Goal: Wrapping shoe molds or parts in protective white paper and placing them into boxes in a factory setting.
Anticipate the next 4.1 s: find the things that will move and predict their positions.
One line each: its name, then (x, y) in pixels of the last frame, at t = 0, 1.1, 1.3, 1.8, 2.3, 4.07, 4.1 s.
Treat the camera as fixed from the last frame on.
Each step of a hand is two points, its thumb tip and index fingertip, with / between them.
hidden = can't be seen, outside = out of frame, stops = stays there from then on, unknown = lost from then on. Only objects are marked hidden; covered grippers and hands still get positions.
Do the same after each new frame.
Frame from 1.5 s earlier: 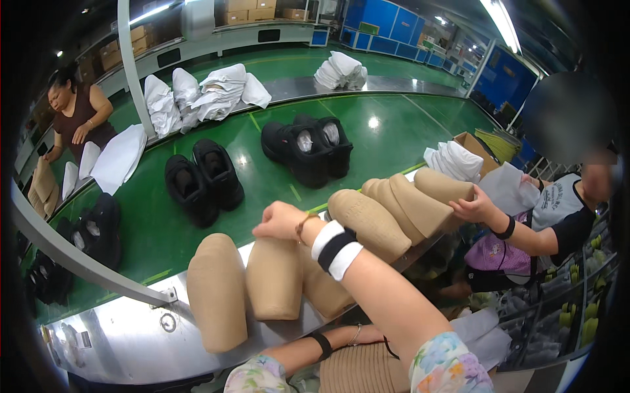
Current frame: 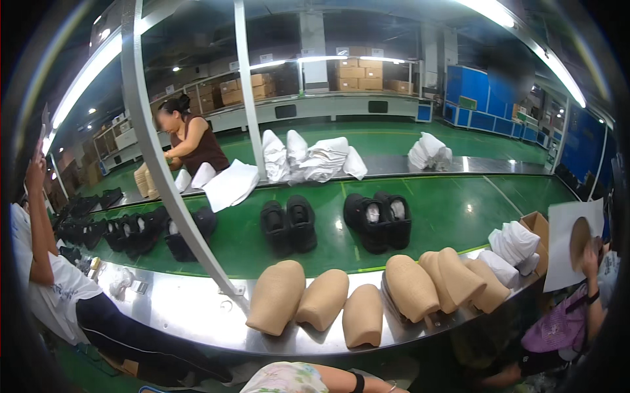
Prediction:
tan pulp shoe mold: hidden hidden hidden outside outside (317, 296) (317, 296)
right hand: outside outside outside outside outside (333, 269)/(344, 263) (340, 274)/(350, 267)

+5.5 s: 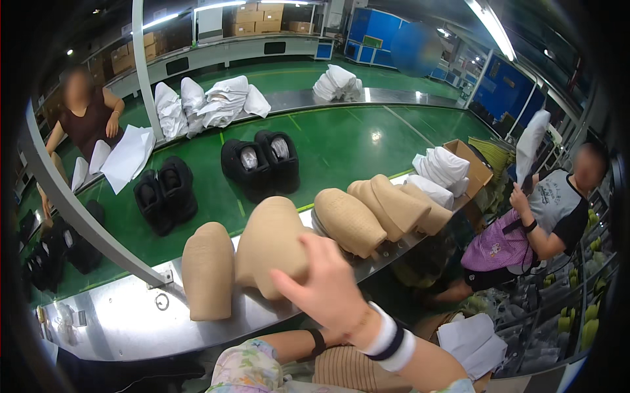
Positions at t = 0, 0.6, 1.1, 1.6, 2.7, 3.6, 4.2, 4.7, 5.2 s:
nested stack of tan pulp shoe molds: (354, 369) (356, 371) (347, 364) (351, 365) (354, 371) (345, 367) (326, 363) (352, 370) (345, 357)
tan pulp shoe mold: (273, 246) (260, 245) (260, 245) (260, 245) hidden hidden hidden hidden hidden
tan pulp shoe mold: hidden hidden hidden hidden hidden hidden (378, 374) (316, 278) (257, 269)
left hand: (356, 306)/(347, 319) (381, 338)/(373, 347) (382, 345)/(377, 345) (390, 351)/(388, 353) (380, 333)/(378, 342) (359, 341)/(364, 345) (361, 340)/(358, 345) (371, 341)/(367, 346) (364, 337)/(365, 342)
right hand: (282, 275)/(305, 242) (402, 335)/(399, 337) (386, 345)/(383, 351) (412, 352)/(407, 354) (275, 200)/(286, 191) (363, 334)/(359, 340) (411, 347)/(409, 349) (331, 195)/(332, 204) (246, 220)/(255, 209)

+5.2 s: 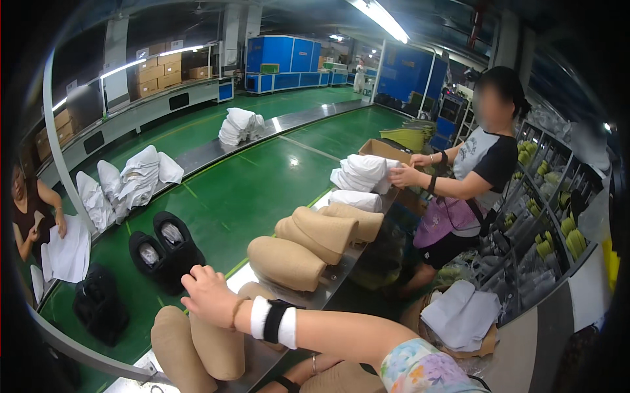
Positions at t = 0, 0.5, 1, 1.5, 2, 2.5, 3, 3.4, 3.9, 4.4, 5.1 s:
nested stack of tan pulp shoe molds: (343, 379) (348, 386) (352, 388) (340, 386) outside (341, 385) (342, 383) (345, 384) (344, 387) (354, 389) (353, 389)
tan pulp shoe mold: hidden hidden hidden (379, 386) (375, 333) (259, 318) (264, 313) stops
left hand: (350, 356)/(354, 359) (352, 357)/(358, 358) (363, 357)/(363, 357) (364, 358)/(367, 365) (364, 355)/(368, 363) (356, 356)/(361, 362) (352, 353)/(357, 359) (361, 355)/(359, 358) (353, 358)/(357, 357) (372, 364)/(372, 366) (363, 359)/(364, 366)
right hand: (188, 299)/(192, 286) (361, 357)/(359, 360) (358, 350)/(357, 357) (389, 348)/(388, 357) (371, 264)/(373, 271) (229, 280)/(233, 278) (309, 317)/(314, 317) (359, 354)/(355, 356) (353, 353)/(351, 358) (373, 361)/(370, 365) (430, 297)/(429, 298)

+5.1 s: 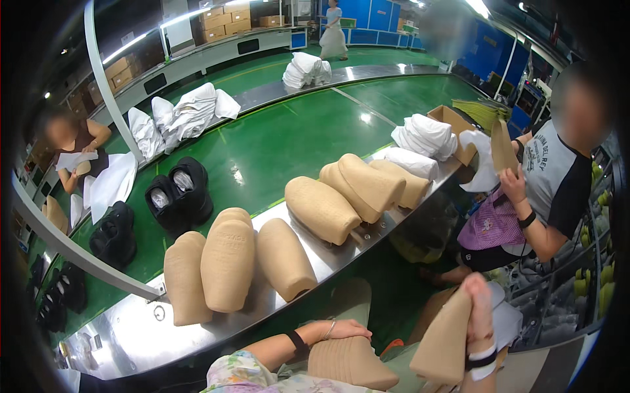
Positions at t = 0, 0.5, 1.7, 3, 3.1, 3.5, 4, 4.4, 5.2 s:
nested stack of tan pulp shoe molds: (348, 362) (345, 360) hidden (343, 363) (345, 360) (345, 356) (349, 349) (348, 361) (340, 346)
tan pulp shoe mold: (445, 339) (289, 256) (285, 253) (285, 253) (285, 253) hidden hidden hidden hidden
tan pulp shoe mold: hidden hidden hidden (394, 297) (337, 271) (284, 253) stops
left hand: (371, 334)/(370, 342) (367, 332)/(366, 340) (359, 330)/(361, 332) (356, 324)/(363, 327) (362, 327)/(364, 333) (359, 329)/(356, 335) (368, 329)/(366, 335) (376, 339)/(376, 343) (356, 321)/(363, 327)
right hand: (459, 293)/(457, 294) (270, 213)/(282, 210) (366, 330)/(364, 332) (409, 231)/(409, 235) (336, 204)/(342, 207) (278, 203)/(278, 190) (371, 327)/(368, 331) (376, 333)/(374, 339) (413, 236)/(411, 241)

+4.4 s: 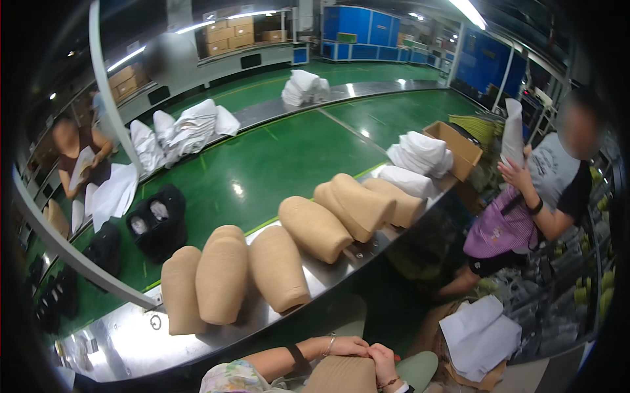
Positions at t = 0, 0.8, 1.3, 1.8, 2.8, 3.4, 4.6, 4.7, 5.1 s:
nested stack of tan pulp shoe molds: (341, 376) (333, 361) (332, 360) (334, 376) (348, 387) (329, 372) (339, 370) (341, 369) (342, 360)
tan pulp shoe mold: hidden (397, 330) (269, 264) (278, 261) stops
tan pulp shoe mold: hidden hidden hidden hidden hidden (368, 378) (186, 302) (186, 303) (178, 291)
left hand: (369, 356)/(369, 359) (349, 337)/(356, 343) (329, 335)/(337, 340) (351, 346)/(347, 352) (372, 353)/(372, 357) (364, 344)/(360, 353) (354, 336)/(360, 344) (357, 336)/(363, 344) (356, 331)/(358, 340)
right hand: (370, 349)/(367, 355) (403, 255)/(402, 260) (239, 225)/(248, 218) (251, 206)/(259, 203) (373, 348)/(373, 356) (385, 334)/(388, 336) (172, 280)/(173, 260) (172, 281)/(173, 260) (229, 313)/(224, 304)

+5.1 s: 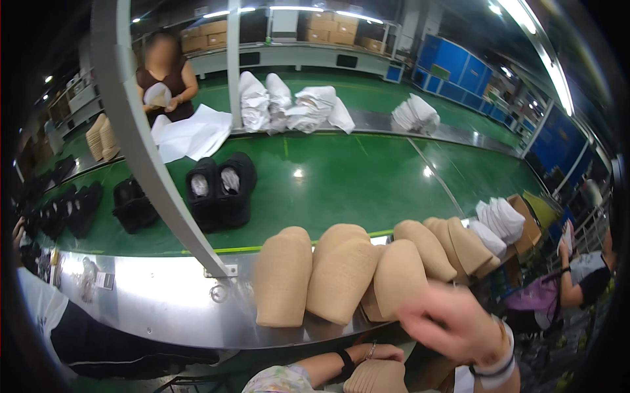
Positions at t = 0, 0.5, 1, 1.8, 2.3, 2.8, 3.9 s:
tan pulp shoe mold: hidden hidden hidden (492, 373) (376, 285) (368, 276) (368, 276)
left hand: (401, 354)/(398, 363) (413, 365)/(406, 369) (414, 371)/(412, 374) (399, 364)/(397, 371) (391, 360)/(392, 369) (405, 359)/(401, 362) (404, 364)/(399, 367)
right hand: (399, 324)/(397, 314) (420, 368)/(414, 370) (421, 363)/(415, 369) (525, 312)/(515, 317) (390, 229)/(395, 227) (415, 364)/(412, 365) (438, 366)/(435, 368)

